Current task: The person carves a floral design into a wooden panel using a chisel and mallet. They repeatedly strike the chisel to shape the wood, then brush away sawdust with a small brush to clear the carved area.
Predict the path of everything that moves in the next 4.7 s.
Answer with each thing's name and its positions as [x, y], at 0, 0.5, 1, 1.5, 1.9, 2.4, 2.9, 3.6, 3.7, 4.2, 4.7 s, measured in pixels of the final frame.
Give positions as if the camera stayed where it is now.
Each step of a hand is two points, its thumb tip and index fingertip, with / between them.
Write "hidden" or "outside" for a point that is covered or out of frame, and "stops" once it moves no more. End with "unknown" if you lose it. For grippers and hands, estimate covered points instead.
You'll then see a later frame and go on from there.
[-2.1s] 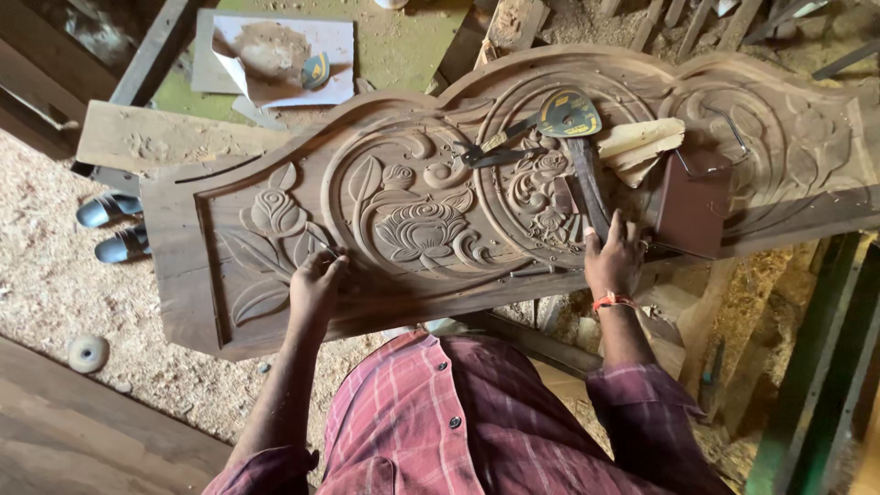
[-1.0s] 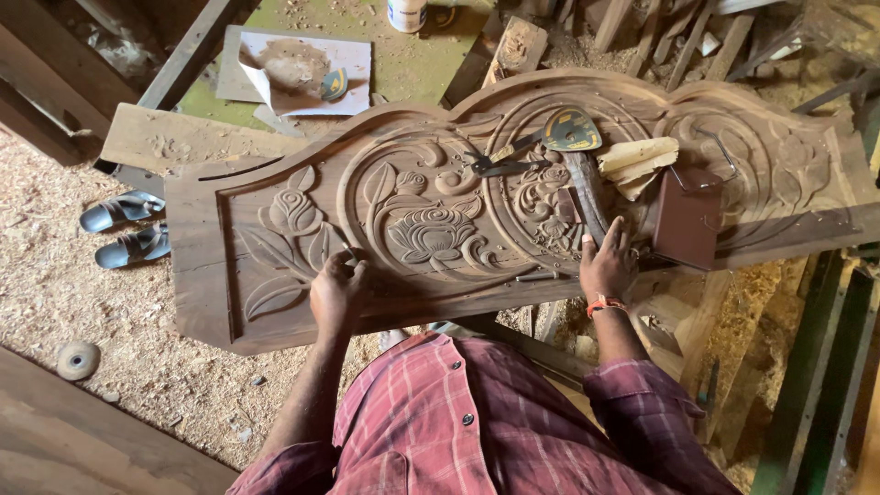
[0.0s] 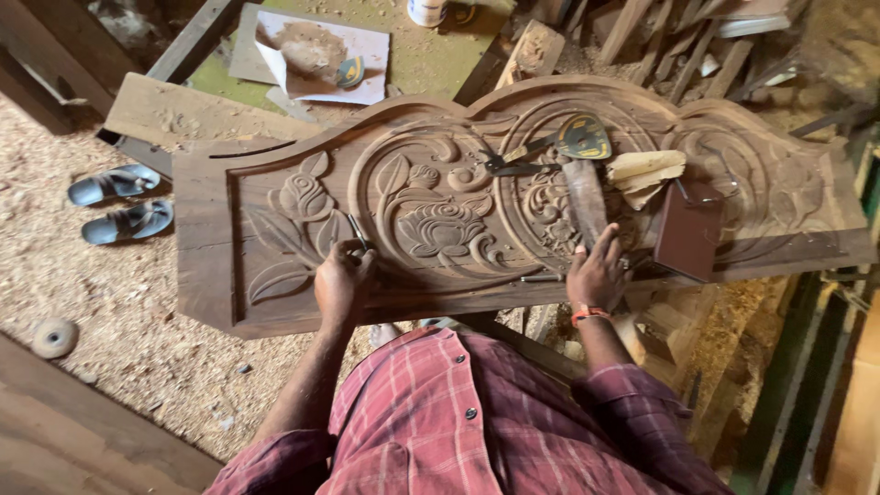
rough wooden mallet stick: [590, 214] [608, 214] [636, 213] stops
small folded sandpaper piece: hidden hidden hidden [461, 228] [443, 231] [420, 214] [440, 218] [438, 209] [456, 211] [473, 225] [455, 217]
left hand: [372, 252]/[361, 247] [344, 250]/[335, 238] [329, 248]/[319, 241] [342, 263]/[318, 243] [341, 268]/[322, 248] [344, 267]/[328, 246] [340, 261]/[325, 242] [343, 256]/[325, 236] [342, 256]/[325, 238] [348, 255]/[333, 236] [350, 259]/[335, 238]
right hand: [580, 248]/[616, 223] [597, 252]/[631, 225] [570, 230]/[595, 211] [480, 236]/[465, 225] [461, 237]/[435, 229] [448, 219]/[425, 213] [460, 213]/[438, 214] [457, 205]/[440, 204] [472, 209]/[455, 208] [490, 236]/[470, 225] [470, 230]/[449, 215]

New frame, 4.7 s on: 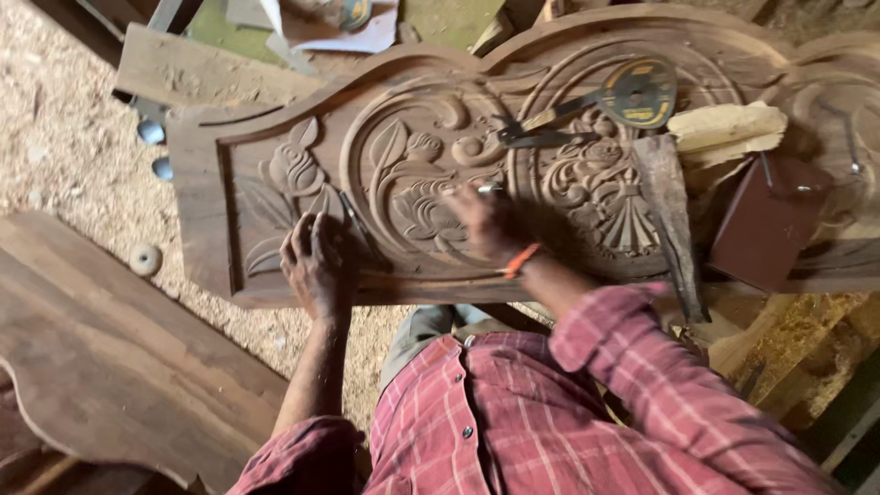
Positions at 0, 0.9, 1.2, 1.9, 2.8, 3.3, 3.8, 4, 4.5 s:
small folded sandpaper piece: [447, 194] [459, 207] [445, 224] [414, 222] [435, 238] [388, 227] [461, 253] [438, 242] [425, 233]
right hand: [464, 208]/[440, 193] [471, 222]/[459, 214] [468, 231]/[447, 223] [432, 226]/[418, 221] [445, 247]/[438, 239] [403, 223]/[394, 217] [466, 259]/[465, 258] [439, 245]/[438, 242] [426, 235]/[433, 232]

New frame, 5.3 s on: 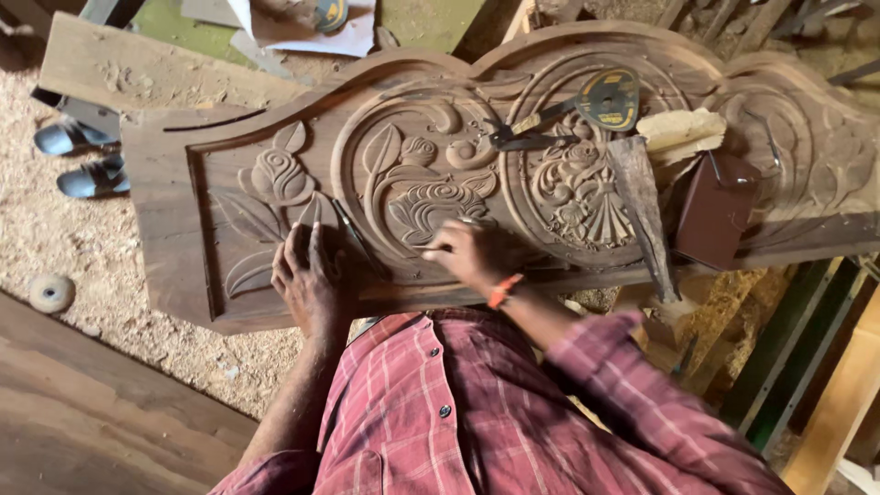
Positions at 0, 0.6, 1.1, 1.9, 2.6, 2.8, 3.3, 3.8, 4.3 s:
small folded sandpaper piece: [422, 249] [394, 227] [389, 201] [391, 180] [506, 220] [509, 186] [503, 189] [500, 182] [507, 177]
right hand: [425, 253]/[436, 251] [392, 225]/[406, 224] [390, 209]/[405, 216] [386, 187]/[395, 193] [503, 225]/[506, 226] [496, 191]/[509, 200] [499, 189]/[511, 192] stops

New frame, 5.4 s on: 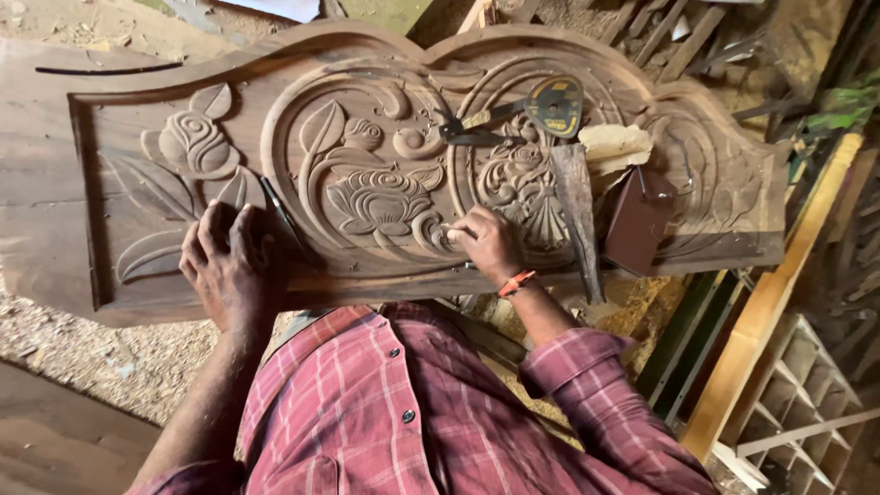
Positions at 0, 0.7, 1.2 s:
small folded sandpaper piece: [451, 228] [466, 247] [471, 244]
right hand: [458, 234]/[465, 232] [465, 249]/[474, 248] [465, 246]/[477, 248]

